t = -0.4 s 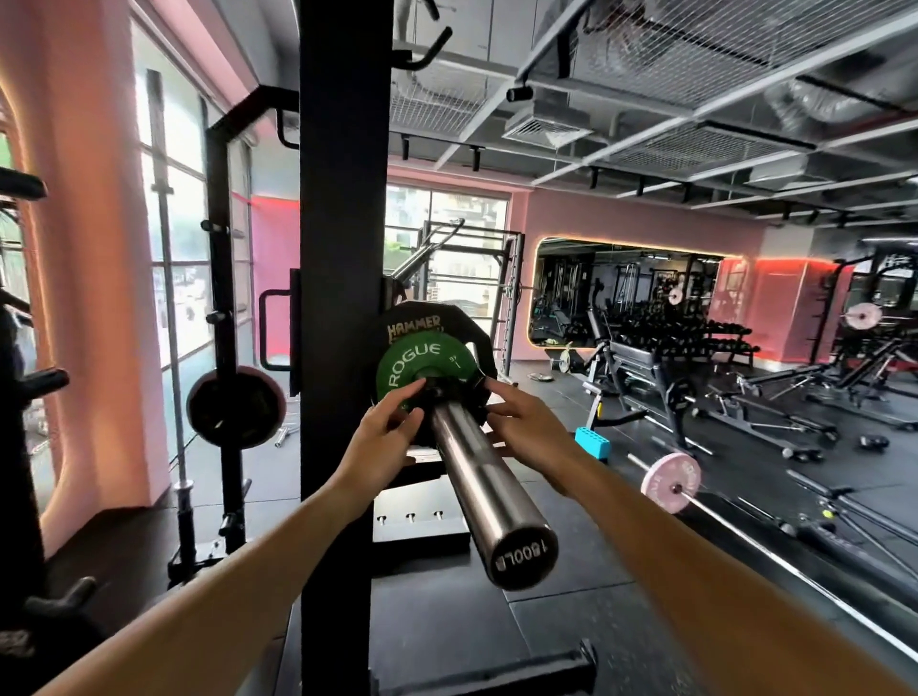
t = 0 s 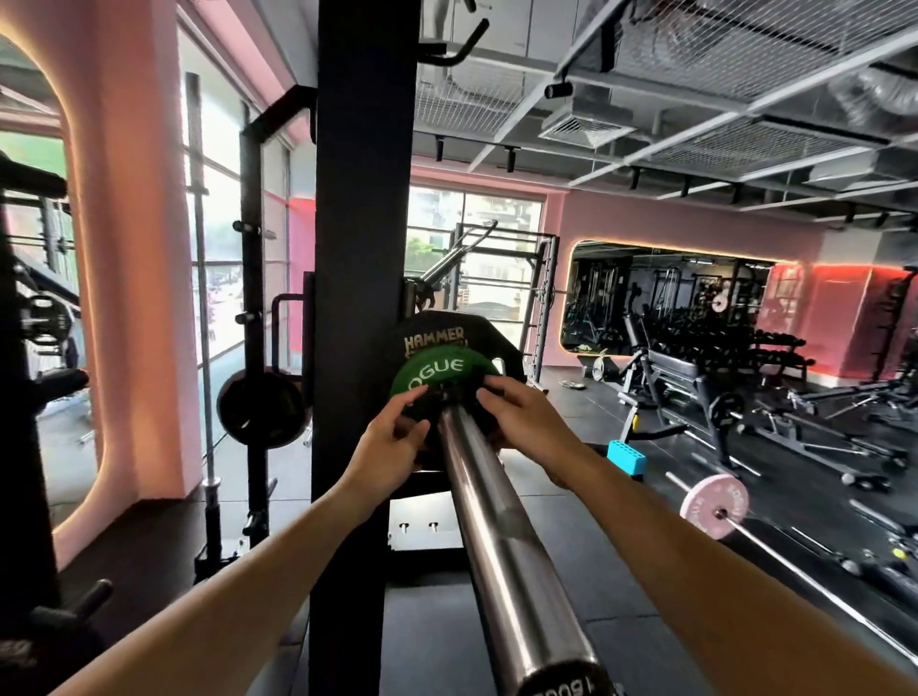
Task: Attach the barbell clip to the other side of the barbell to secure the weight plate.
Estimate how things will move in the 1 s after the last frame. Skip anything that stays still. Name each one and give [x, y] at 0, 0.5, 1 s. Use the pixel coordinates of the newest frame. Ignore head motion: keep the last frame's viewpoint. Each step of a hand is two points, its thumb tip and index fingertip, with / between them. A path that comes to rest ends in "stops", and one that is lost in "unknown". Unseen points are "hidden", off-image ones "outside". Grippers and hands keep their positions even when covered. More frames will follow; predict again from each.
right hand: [478, 389]/[475, 381] [489, 364]/[482, 397] [497, 394]/[479, 404]

